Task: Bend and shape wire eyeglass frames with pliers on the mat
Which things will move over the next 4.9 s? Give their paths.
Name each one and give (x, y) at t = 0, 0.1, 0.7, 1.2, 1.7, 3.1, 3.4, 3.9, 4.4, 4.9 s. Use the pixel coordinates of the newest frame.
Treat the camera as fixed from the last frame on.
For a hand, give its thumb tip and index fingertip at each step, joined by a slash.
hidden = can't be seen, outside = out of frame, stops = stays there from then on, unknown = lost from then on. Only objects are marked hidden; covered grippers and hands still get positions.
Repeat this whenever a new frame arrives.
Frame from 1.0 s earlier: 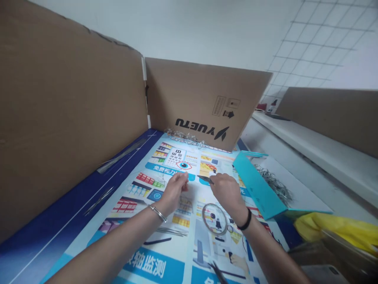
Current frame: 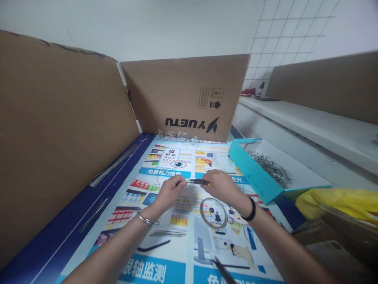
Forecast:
small dark pliers with yellow grips: (201, 182) (201, 183) (205, 173) (204, 174) (208, 170) (201, 177) (202, 174) (200, 182) stops
thin wire eyeglass frame: (187, 187) (188, 188) (179, 186) (188, 196) (195, 192) (191, 193) (187, 190) stops
left hand: (186, 182)/(185, 188) (188, 182)/(186, 188) (174, 172)/(175, 177) (178, 178)/(181, 184) (189, 184)/(192, 184) (188, 181)/(190, 187) (184, 178)/(185, 184) (186, 181)/(184, 189) stops
right hand: (205, 185)/(205, 185) (204, 185)/(205, 186) (207, 175)/(208, 176) (203, 178)/(206, 181) (206, 174)/(211, 180) (202, 181)/(205, 186) (201, 179)/(203, 183) (201, 183)/(201, 185) (205, 180)/(204, 181) (204, 179)/(204, 182)

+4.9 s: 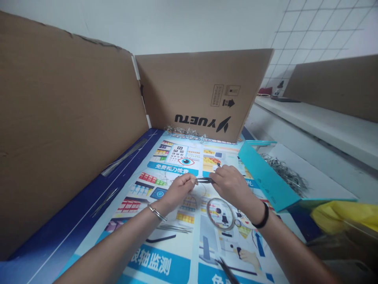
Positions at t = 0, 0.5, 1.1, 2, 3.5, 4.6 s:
right hand: (214, 179)/(213, 181) (213, 181)/(213, 183) (212, 182)/(210, 181) (212, 181)/(210, 181) (210, 188)/(214, 194) (214, 184)/(210, 185)

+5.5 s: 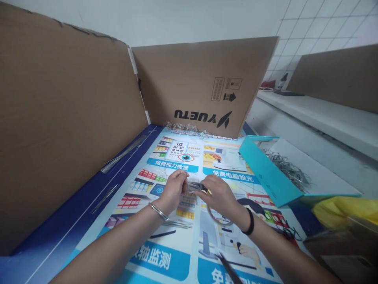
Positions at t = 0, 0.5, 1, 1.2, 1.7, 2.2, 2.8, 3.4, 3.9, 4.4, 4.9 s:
small dark pliers with yellow grips: (201, 187) (201, 186) (201, 187) (201, 188) (206, 183) (210, 179) (210, 178) (211, 183) stops
thin wire eyeglass frame: (190, 189) (190, 188) (190, 189) (190, 189) (192, 188) (195, 190) (196, 192) (197, 190) (199, 191) stops
left hand: (188, 175)/(188, 178) (188, 176)/(189, 177) (189, 175)/(188, 177) (189, 174)/(188, 177) (191, 177)/(190, 180) (194, 180)/(192, 182) (197, 184)/(195, 186) (195, 183)/(194, 186) (196, 182)/(196, 184) (199, 183)/(198, 189) (200, 185)/(203, 189)
right hand: (195, 192)/(201, 191) (197, 189)/(202, 189) (196, 191)/(200, 190) (198, 190)/(200, 190) (203, 184)/(205, 185) (205, 182)/(209, 183) (207, 180)/(210, 181) (212, 186)/(217, 189) (211, 187)/(219, 193) (208, 188)/(220, 193) (206, 188)/(217, 193)

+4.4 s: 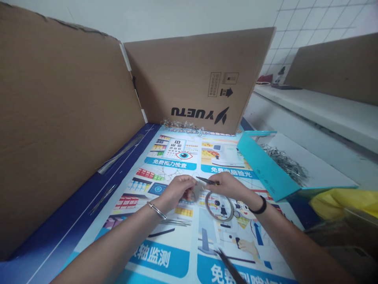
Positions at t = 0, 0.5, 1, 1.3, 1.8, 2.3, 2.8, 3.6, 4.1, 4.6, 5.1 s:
small dark pliers with yellow grips: (209, 182) (208, 181) (209, 181) (208, 184) (208, 185) (208, 186) (209, 187) (224, 176) stops
thin wire eyeglass frame: (198, 190) (199, 191) (198, 189) (197, 190) (197, 190) (197, 190) (198, 191) (200, 195) (201, 198) (201, 194) (200, 187)
left hand: (197, 181)/(196, 187) (198, 183)/(201, 186) (196, 180)/(197, 184) (198, 181)/(197, 186) (198, 183)/(197, 188) (197, 184)/(198, 186) (199, 184)/(197, 188) (200, 187)/(202, 191) (201, 191)/(204, 194) (199, 189)/(203, 191) (198, 182)/(200, 182)
right hand: (206, 185)/(218, 190) (204, 185)/(215, 190) (210, 185)/(212, 188) (213, 187)/(213, 187) (213, 187)/(213, 189) (210, 189)/(213, 190) (210, 190)/(211, 190) (223, 179)/(226, 179) (221, 178)/(223, 176) (223, 176)/(220, 166) (223, 176)/(220, 168)

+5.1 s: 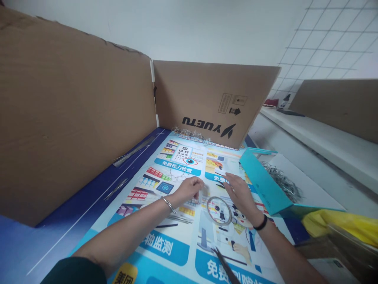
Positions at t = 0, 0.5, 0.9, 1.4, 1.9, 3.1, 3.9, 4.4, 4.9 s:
small dark pliers with yellow grips: (223, 185) (223, 185) (223, 185) (228, 188) (227, 187) (236, 182) (219, 196) (233, 185) (230, 191)
thin wire eyeglass frame: (203, 191) (197, 188) (199, 192) (196, 191) (198, 188) (204, 189) (208, 191) (216, 199) (220, 206)
left hand: (202, 186)/(204, 186) (195, 181)/(198, 177) (194, 184)/(195, 187) (193, 186)/(193, 189) (195, 182)/(194, 184) (202, 180)/(201, 180) (205, 179)/(201, 176) (210, 187)/(209, 191) (217, 198)/(216, 203)
right hand: (225, 184)/(223, 177) (227, 184)/(223, 179) (230, 183)/(228, 179) (231, 191)/(230, 188) (234, 191)/(231, 188) (230, 181)/(231, 186) (214, 205)/(211, 203) (225, 191)/(226, 193) (222, 195)/(223, 198)

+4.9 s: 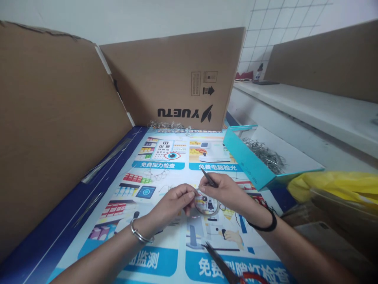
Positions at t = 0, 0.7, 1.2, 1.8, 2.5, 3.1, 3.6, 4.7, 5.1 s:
small dark pliers with yellow grips: (210, 180) (209, 182) (223, 159) (220, 163) (224, 164) (201, 186) (200, 187) (203, 190) (196, 175)
thin wire eyeglass frame: (200, 200) (199, 200) (192, 195) (187, 192) (185, 185) (186, 188) (186, 189) (161, 189) (156, 185)
left hand: (196, 193)/(197, 199) (195, 193)/(193, 201) (188, 185)/(189, 192) (180, 179)/(181, 182) (181, 179)/(182, 183) (183, 180)/(183, 185) (184, 180)/(183, 187) (159, 175)/(159, 181) (151, 173)/(153, 177)
right hand: (201, 189)/(203, 190) (201, 186)/(201, 189) (215, 162)/(215, 163) (214, 165)/(212, 167) (214, 165)/(215, 173) (197, 191)/(207, 191) (197, 192)/(208, 193) (200, 194)/(205, 191) (194, 180)/(199, 181)

